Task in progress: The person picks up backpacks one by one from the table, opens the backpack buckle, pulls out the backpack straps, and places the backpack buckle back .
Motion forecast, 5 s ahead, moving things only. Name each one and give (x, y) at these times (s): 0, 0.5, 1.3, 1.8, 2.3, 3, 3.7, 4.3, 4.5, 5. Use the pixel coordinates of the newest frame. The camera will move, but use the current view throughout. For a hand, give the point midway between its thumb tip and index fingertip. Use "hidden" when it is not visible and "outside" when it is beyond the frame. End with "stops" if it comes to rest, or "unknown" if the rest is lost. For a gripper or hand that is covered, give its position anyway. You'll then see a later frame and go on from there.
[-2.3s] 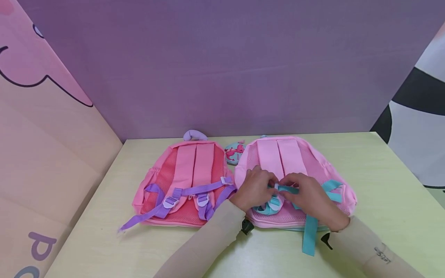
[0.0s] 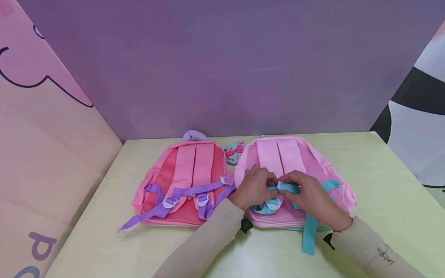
teal backpack chest strap with buckle: (283, 186) (284, 186) (284, 185) (286, 185) (286, 185) (288, 185) (289, 183) (289, 185) (290, 185) (292, 183)
right hand: (286, 186) (288, 185) (288, 184) (290, 184) (291, 185) (292, 184) (293, 183) (294, 184) (295, 183) (299, 183)

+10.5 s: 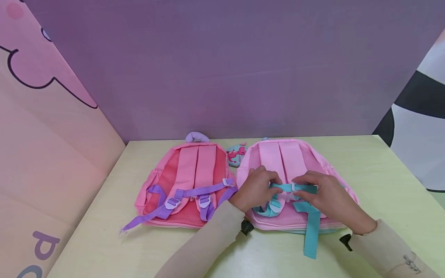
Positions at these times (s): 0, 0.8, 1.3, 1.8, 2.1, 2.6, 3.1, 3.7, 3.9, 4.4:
teal backpack chest strap with buckle: (293, 188) (291, 187) (292, 188) (292, 188) (291, 189) (290, 188) (292, 188) (294, 186) (300, 183) (306, 189)
left hand: (288, 188) (290, 186) (289, 186) (290, 186) (289, 186) (287, 185) (286, 185) (285, 180) (282, 175) (269, 163)
right hand: (299, 187) (297, 187) (298, 188) (298, 188) (297, 188) (298, 188) (300, 187) (306, 186) (315, 184) (327, 186)

